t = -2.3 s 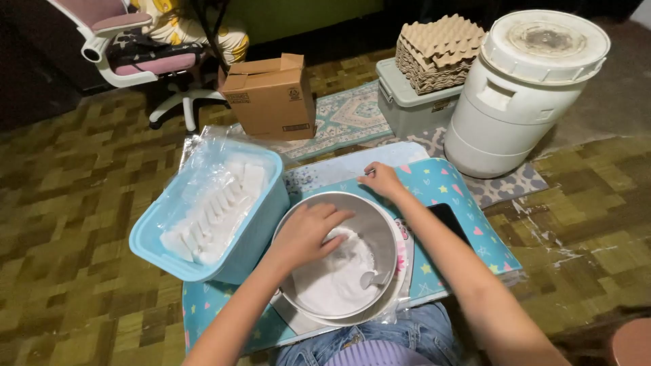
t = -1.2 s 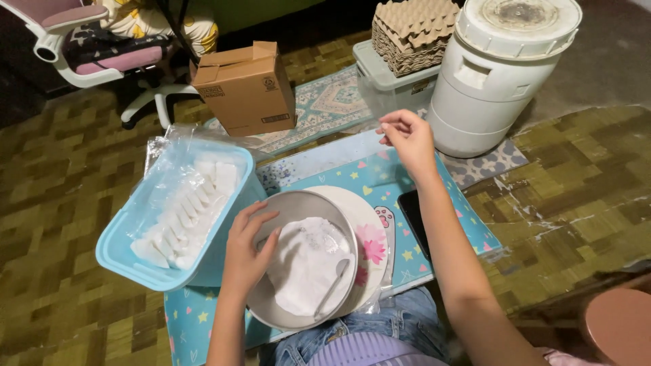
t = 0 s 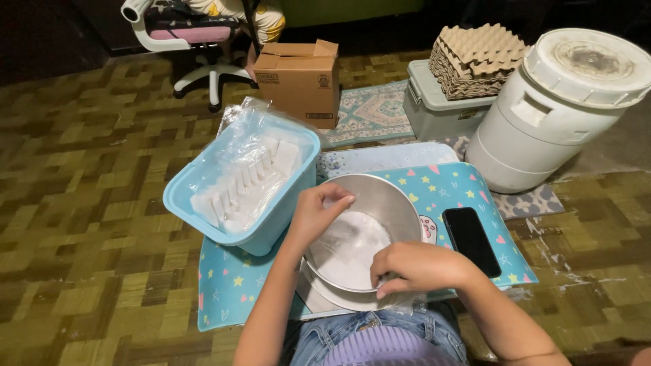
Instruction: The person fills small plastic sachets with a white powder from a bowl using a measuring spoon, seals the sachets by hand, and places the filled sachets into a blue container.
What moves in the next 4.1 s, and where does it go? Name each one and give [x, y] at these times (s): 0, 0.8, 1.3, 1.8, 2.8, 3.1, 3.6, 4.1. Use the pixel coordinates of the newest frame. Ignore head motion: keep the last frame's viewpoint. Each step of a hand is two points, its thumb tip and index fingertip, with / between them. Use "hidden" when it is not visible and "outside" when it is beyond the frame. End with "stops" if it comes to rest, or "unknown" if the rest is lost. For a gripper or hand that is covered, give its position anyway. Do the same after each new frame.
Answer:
plastic measuring spoon: hidden [388, 237] [377, 246] [381, 244] [408, 222] [409, 204] [411, 205] [409, 210]
small clear plastic sachet: [340, 222] [345, 226] [345, 220] [345, 223] [339, 205] [353, 228] [356, 237] [356, 239]
left hand: [355, 200]/[353, 197] [353, 202]/[353, 198] [353, 198]/[356, 198] [355, 202]/[356, 200] [354, 186]/[349, 181] [367, 217]/[363, 211] [365, 232]/[361, 226] [365, 233]/[360, 228]
right hand: [374, 299]/[379, 287] [390, 237]/[387, 235] [380, 245]/[373, 246] [382, 224]/[378, 228] [428, 201]/[421, 198] [442, 184]/[436, 181] [440, 191]/[436, 190] [439, 196]/[436, 195]

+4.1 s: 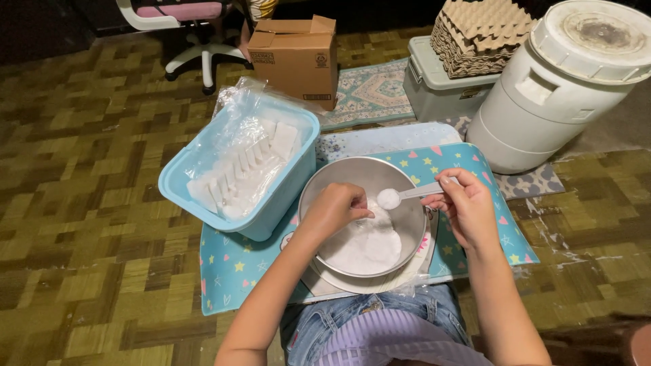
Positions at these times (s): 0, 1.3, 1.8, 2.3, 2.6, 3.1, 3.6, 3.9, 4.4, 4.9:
plastic measuring spoon: [413, 193] [416, 194] [412, 195] [409, 197] [408, 202] [404, 208] [403, 202] [410, 208] [414, 200] [413, 202]
left hand: [367, 217]/[362, 212] [374, 224]/[372, 219] [373, 226]/[369, 222] [373, 223]/[371, 223] [373, 201]/[373, 225] [370, 195]/[370, 226] [371, 195]/[367, 229] [367, 211]/[364, 216] [370, 196]/[369, 222] [365, 234]/[377, 209]
right hand: [443, 178]/[440, 177] [447, 184]/[443, 180] [441, 183]/[438, 180] [435, 185]/[432, 182] [433, 190]/[429, 187] [430, 194]/[426, 190] [426, 189]/[421, 184] [431, 193]/[427, 189] [442, 187]/[439, 184] [439, 192]/[436, 188]

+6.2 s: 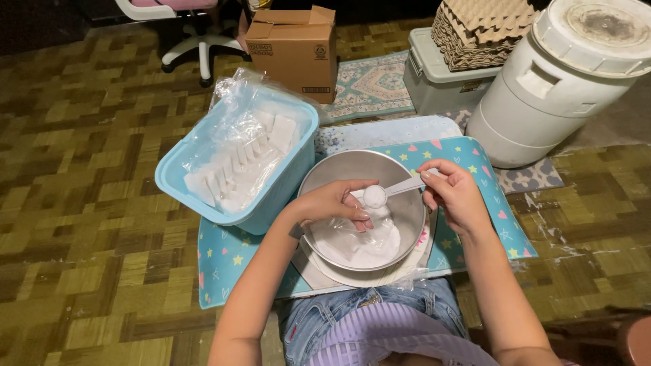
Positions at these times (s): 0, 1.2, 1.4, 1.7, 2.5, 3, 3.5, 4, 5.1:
plastic measuring spoon: [400, 188] [388, 209] [376, 216] [360, 224] [369, 186] [407, 160] [361, 215] [370, 238] [399, 161]
small clear plastic sachet: [362, 224] [358, 215] [356, 214] [354, 214] [359, 203] [351, 199] [346, 187] [350, 188] [350, 192]
left hand: [366, 220]/[380, 185] [369, 203]/[378, 185] [368, 191]/[377, 182] [365, 185]/[364, 173] [371, 211]/[377, 176] [366, 204]/[357, 200] [363, 188]/[359, 179] [364, 194]/[362, 173] [364, 196]/[362, 182]
right hand: [424, 174]/[421, 168] [394, 206]/[385, 203] [387, 217]/[376, 208] [371, 228]/[368, 224] [375, 180]/[365, 185] [424, 162]/[425, 156] [367, 216]/[362, 213] [376, 223]/[370, 227] [427, 146]/[424, 146]

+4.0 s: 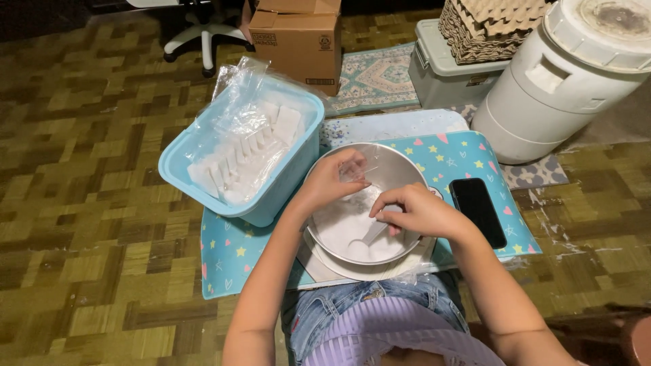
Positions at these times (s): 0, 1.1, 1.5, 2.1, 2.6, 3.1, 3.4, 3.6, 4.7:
plastic measuring spoon: [374, 231] [405, 153] [389, 160] [391, 158] [368, 215] [373, 227] [399, 198] [406, 177] [386, 204]
right hand: [381, 216]/[374, 220] [435, 138]/[431, 139] [405, 159]/[398, 148] [422, 163]/[411, 164] [374, 211]/[366, 211] [384, 210]/[376, 216] [421, 181]/[411, 182] [439, 162]/[431, 162] [398, 201]/[389, 199]

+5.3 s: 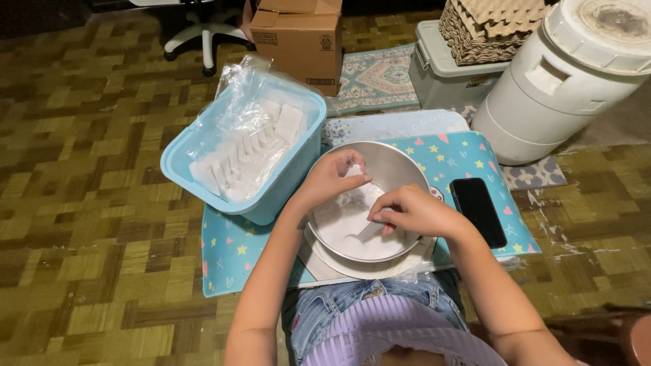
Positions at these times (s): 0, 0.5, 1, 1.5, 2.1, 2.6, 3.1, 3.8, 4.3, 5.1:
plastic measuring spoon: [370, 230] [401, 201] [384, 155] [388, 156] [370, 222] [380, 227] [397, 197] [387, 179] [401, 181] [390, 180]
small clear plastic sachet: [352, 184] [351, 185] [351, 186] [348, 187] [348, 192] [342, 202] [344, 211] [344, 206] [350, 206] [355, 199]
left hand: [369, 180]/[364, 172] [368, 182]/[364, 173] [380, 179]/[374, 164] [368, 176]/[359, 167] [370, 177]/[366, 170] [344, 188]/[349, 190] [336, 207]/[337, 207] [339, 192]/[339, 190] [348, 195]/[357, 181] [351, 185]/[356, 166]
right hand: [377, 217]/[371, 222] [427, 184]/[419, 185] [412, 150]/[404, 146] [415, 161]/[407, 157] [377, 216]/[372, 219] [384, 212]/[377, 217] [417, 180]/[407, 183] [413, 165]/[404, 165] [432, 164]/[423, 166] [410, 184]/[399, 177]

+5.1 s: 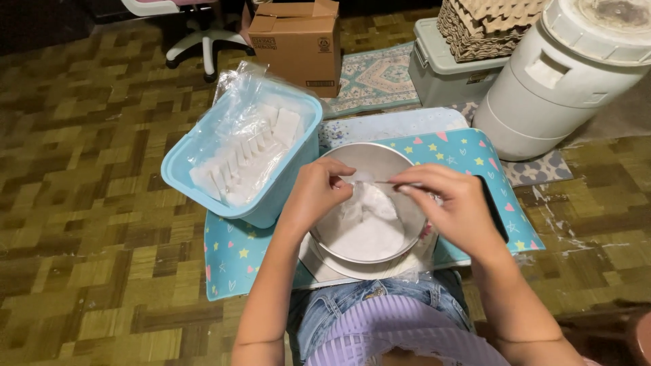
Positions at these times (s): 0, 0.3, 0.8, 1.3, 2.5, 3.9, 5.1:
plastic measuring spoon: [384, 182] [388, 207] [377, 220] [399, 176] [379, 239] [384, 241] [384, 241]
small clear plastic sachet: [351, 202] [347, 203] [347, 204] [352, 201] [349, 184] [360, 175] [366, 177]
left hand: [347, 189]/[351, 169] [340, 185]/[346, 166] [341, 190]/[347, 171] [348, 188]/[356, 169] [341, 165]/[357, 148] [374, 203]/[363, 185] [371, 207]/[371, 185]
right hand: [403, 186]/[391, 180] [398, 197]/[387, 194] [388, 201]/[379, 203] [429, 167]/[418, 164] [379, 243]/[381, 242] [358, 137]/[367, 133] [380, 111]/[368, 116]

